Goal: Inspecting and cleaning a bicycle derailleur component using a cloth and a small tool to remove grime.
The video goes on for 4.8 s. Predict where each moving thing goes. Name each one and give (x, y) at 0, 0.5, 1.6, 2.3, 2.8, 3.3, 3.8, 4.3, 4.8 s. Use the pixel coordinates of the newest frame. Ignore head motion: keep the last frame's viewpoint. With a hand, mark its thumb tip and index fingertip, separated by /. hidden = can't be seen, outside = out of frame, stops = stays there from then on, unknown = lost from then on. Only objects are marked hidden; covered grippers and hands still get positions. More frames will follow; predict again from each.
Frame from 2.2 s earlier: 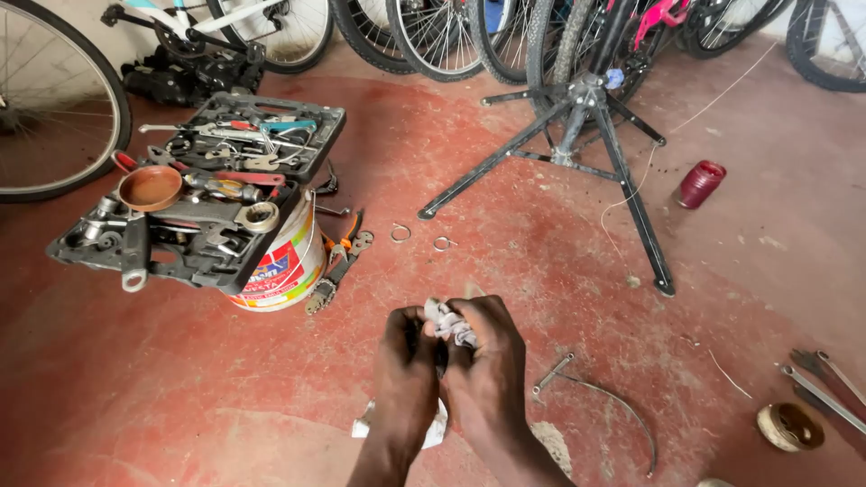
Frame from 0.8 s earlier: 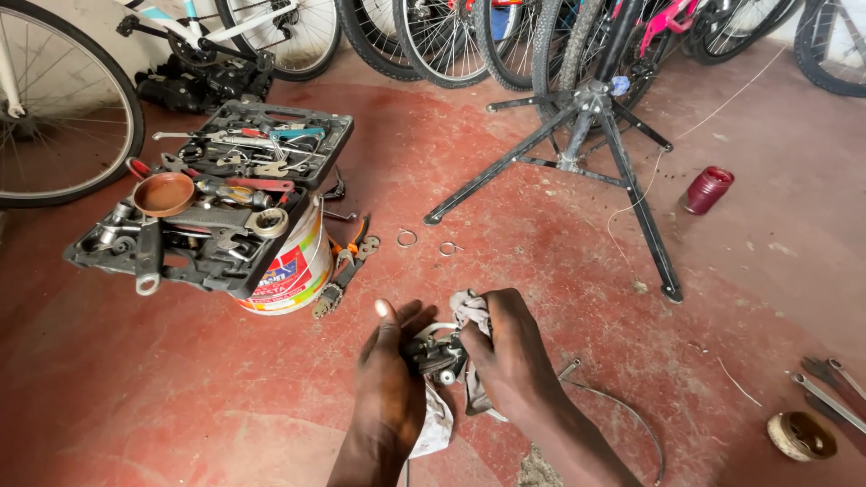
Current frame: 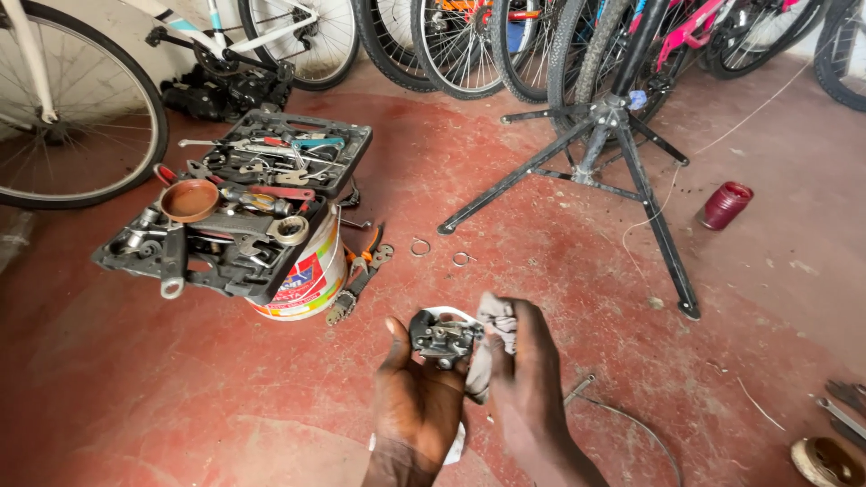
bicycle rear derailleur: (444, 337) (431, 328) (432, 312) (419, 338) (416, 390) (437, 370) (450, 351) (458, 323) (461, 345)
dirty grey cleaning rag: (490, 338) (484, 357) (472, 384) (449, 422) (439, 444) (454, 427) (451, 414) (459, 386) (458, 413)
red folding hex key multi-tool: hidden hidden hidden hidden (506, 387) (514, 355) (499, 376) (508, 402) (524, 446)
left hand: (387, 322)/(429, 316) (381, 326)/(431, 328) (426, 327)/(443, 320) (407, 357)/(416, 346) (379, 394)/(404, 384) (394, 389)/(418, 386) (387, 354)/(417, 359) (397, 316)/(426, 323) (406, 311)/(446, 335)
right hand: (492, 341)/(495, 302) (485, 351)/(491, 347) (486, 364)/(498, 373) (435, 412)/(450, 427) (496, 410)/(488, 421) (518, 383)/(517, 385) (499, 367)/(510, 378) (498, 403)/(481, 371) (509, 317)/(500, 347)

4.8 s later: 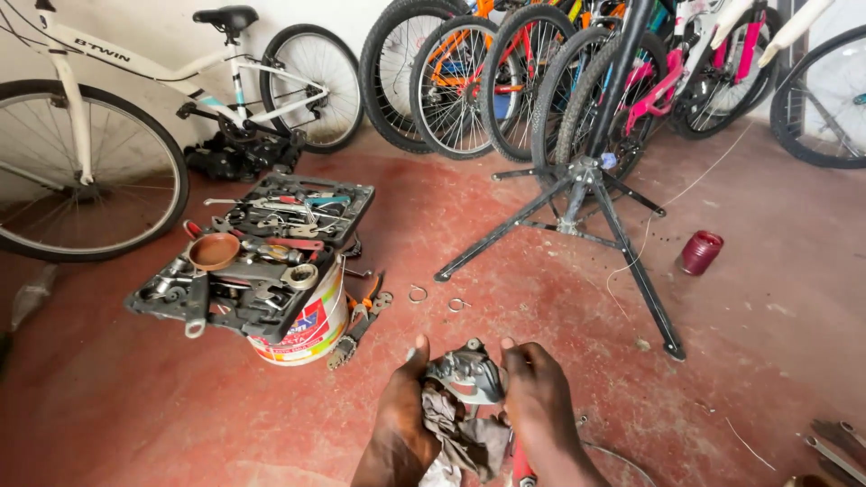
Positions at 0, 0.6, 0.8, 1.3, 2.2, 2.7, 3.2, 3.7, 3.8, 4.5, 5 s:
bicycle rear derailleur: (467, 371) (439, 322) (451, 334) (443, 331) (444, 324) (439, 318) (442, 313) (438, 316) (439, 307) stops
dirty grey cleaning rag: (464, 433) (446, 397) (458, 403) (459, 401) (453, 398) (449, 385) (445, 374) (447, 381) (456, 383) stops
red folding hex key multi-tool: (522, 463) (487, 427) hidden hidden hidden hidden hidden (492, 365) (498, 363) (488, 390) (508, 422)
left hand: (418, 339)/(454, 361) (409, 303)/(465, 317) (423, 316)/(462, 346) (429, 321)/(451, 336) (428, 326)/(464, 330) (410, 310)/(442, 314) (416, 304)/(443, 310) (400, 293)/(457, 313) (462, 314)/(467, 315) (465, 330)/(455, 319) (463, 328)/(462, 327)
right hand: (510, 346)/(501, 374) (469, 353)/(462, 346) (486, 347)/(479, 351) (477, 343)/(473, 335) (468, 350)/(466, 345) (467, 355)/(467, 347) (464, 354)/(466, 347) (516, 313)/(513, 305) (532, 309)/(529, 302) (495, 325)/(487, 311) (473, 328)/(463, 338)

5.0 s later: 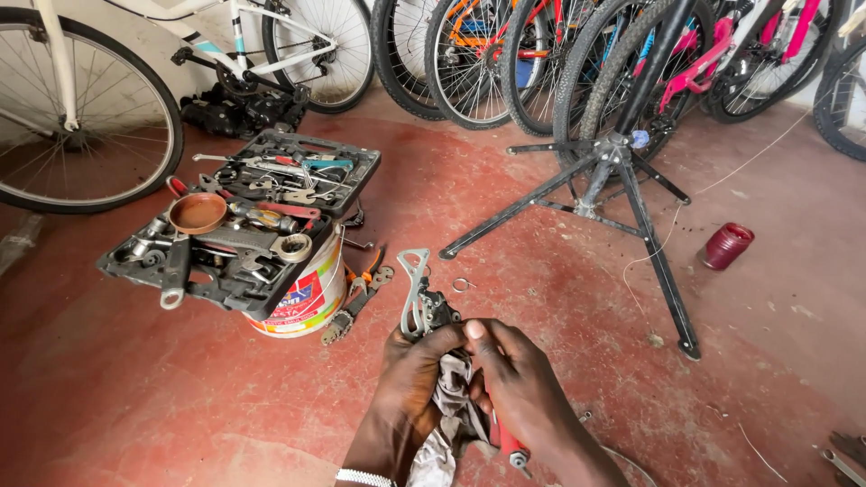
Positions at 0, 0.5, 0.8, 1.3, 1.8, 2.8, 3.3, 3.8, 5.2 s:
bicycle rear derailleur: (430, 308) (418, 303) (428, 307) (421, 301) (424, 300) (427, 314) (433, 315) (432, 304) (436, 332)
dirty grey cleaning rag: (456, 392) (451, 382) (452, 394) (450, 396) (451, 392) (447, 401) (438, 388) (441, 380) (439, 368)
red folding hex key multi-tool: (509, 437) (502, 405) (499, 387) (517, 442) (505, 392) (483, 373) (470, 363) hidden hidden
left hand: (463, 332)/(461, 330) (449, 318)/(455, 315) (431, 291)/(446, 301) (447, 302)/(466, 307) (439, 296)/(473, 307) (387, 284)/(444, 325) (400, 290)/(439, 308) (421, 306)/(448, 287) (421, 325)/(415, 300)
right hand: (474, 333)/(462, 342) (479, 352)/(473, 335) (488, 342)/(483, 329) (470, 337)/(456, 351) (497, 330)/(481, 313) (449, 353)/(455, 357) (452, 363)/(449, 349) (462, 348)/(463, 341) (462, 352)/(460, 351)

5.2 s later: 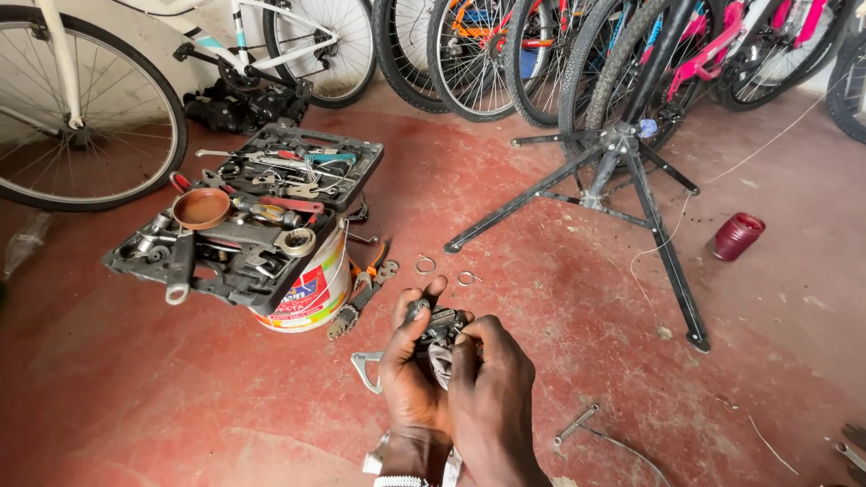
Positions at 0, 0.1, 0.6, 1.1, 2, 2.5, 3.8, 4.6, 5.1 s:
bicycle rear derailleur: (438, 327) (434, 327) (435, 328) (437, 337) (421, 323) (415, 319) (445, 362) (438, 362) (444, 367)
dirty grey cleaning rag: (441, 364) (438, 365) (442, 364) (443, 375) (453, 370) (459, 368) (496, 376) (459, 391) (468, 395)
red folding hex key multi-tool: hidden hidden hidden hidden (518, 424) (509, 348) (543, 417) (535, 436) (529, 449)
left hand: (423, 321)/(417, 296) (418, 321)/(411, 300) (437, 334)/(424, 293) (431, 331)/(430, 296) (376, 289)/(421, 274) (366, 291)/(398, 275) (492, 357)/(495, 343) (462, 336)/(468, 334) (471, 338)/(475, 335)
right hand: (464, 348)/(463, 346) (466, 348)/(461, 345) (471, 349)/(465, 355) (463, 362)/(460, 364) (469, 346)/(464, 335) (469, 356)/(476, 355) (547, 328)/(532, 326) (481, 360)/(474, 385) (485, 348)/(491, 348)

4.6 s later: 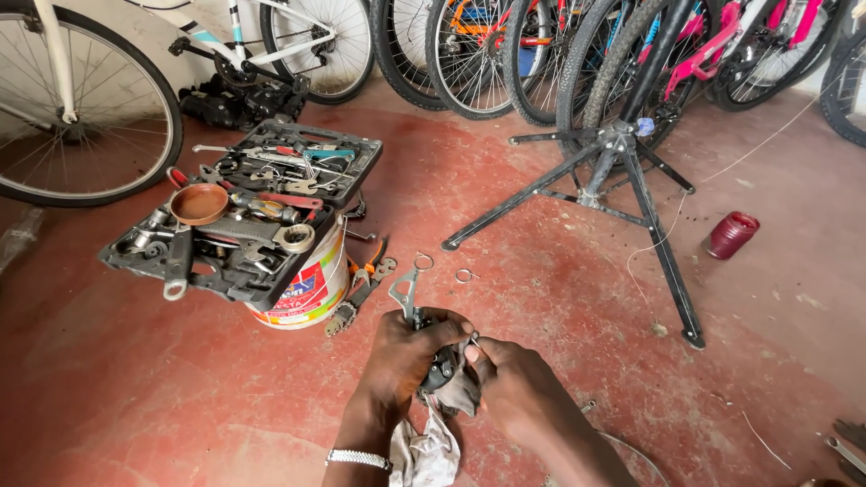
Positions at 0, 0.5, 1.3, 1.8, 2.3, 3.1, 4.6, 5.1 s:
bicycle rear derailleur: (436, 357) (442, 361) (422, 331) (406, 327) (431, 333) (429, 341) (416, 323) (405, 320)
dirty grey cleaning rag: (457, 386) (466, 390) (440, 392) (427, 426) (441, 365) (445, 367) (456, 382) (444, 375)
red folding hex key multi-tool: (532, 430) (526, 443) (520, 437) (515, 432) hidden hidden (493, 340) (482, 341)
left hand: (460, 331)/(466, 329) (469, 333)/(473, 330) (388, 272)/(424, 301) (385, 278)/(400, 292) (401, 279)/(431, 308) (380, 299)/(408, 331) (447, 333)/(433, 300) (434, 329)/(416, 301)
right hand: (479, 355)/(472, 379) (482, 343)/(489, 343) (454, 360)/(452, 356) (441, 399)/(435, 403) (457, 352)/(457, 344) (459, 349)/(454, 357) (462, 337)/(459, 327) (453, 344)/(459, 339)

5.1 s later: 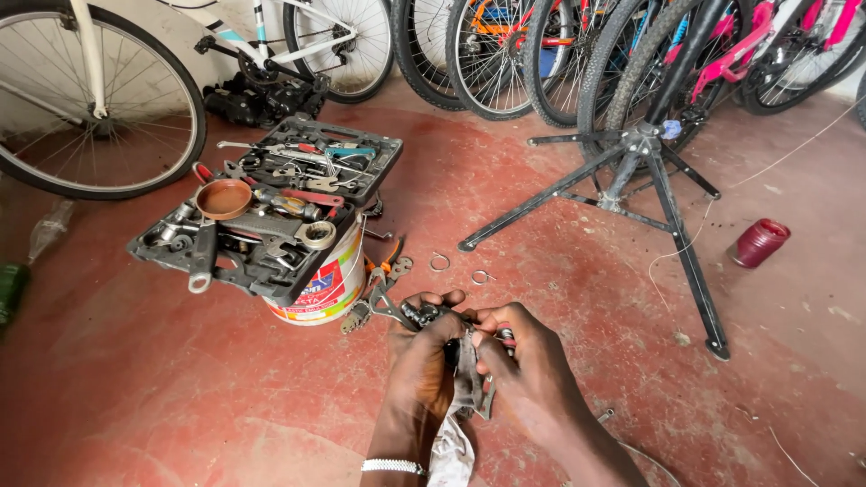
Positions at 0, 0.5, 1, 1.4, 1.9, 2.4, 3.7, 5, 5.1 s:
bicycle rear derailleur: (426, 319) (431, 324) (448, 337) (450, 344) (450, 349) (441, 340) (477, 313) (476, 306) (472, 305)
dirty grey cleaning rag: (467, 376) (466, 375) (464, 379) (465, 381) (464, 386) (465, 347) (501, 371) (493, 358) (489, 360)
red folding hex key multi-tool: (506, 344) (507, 402) (488, 405) (487, 411) (483, 401) (479, 391) (545, 397) (526, 406) (524, 417)
left hand: (456, 329)/(438, 301) (457, 336)/(443, 305) (405, 285)/(437, 318) (412, 290)/(438, 323) (411, 291)/(437, 322) (385, 293)/(418, 321) (464, 309)/(479, 282) (434, 297)/(491, 297) (425, 297)/(492, 299)
right hand: (477, 345)/(482, 340) (484, 345)/(483, 344) (484, 350)/(478, 348) (484, 359)/(478, 349) (476, 352)/(482, 347) (475, 346)/(470, 338) (533, 338)/(534, 324) (520, 339)/(512, 336) (508, 351)/(507, 341)

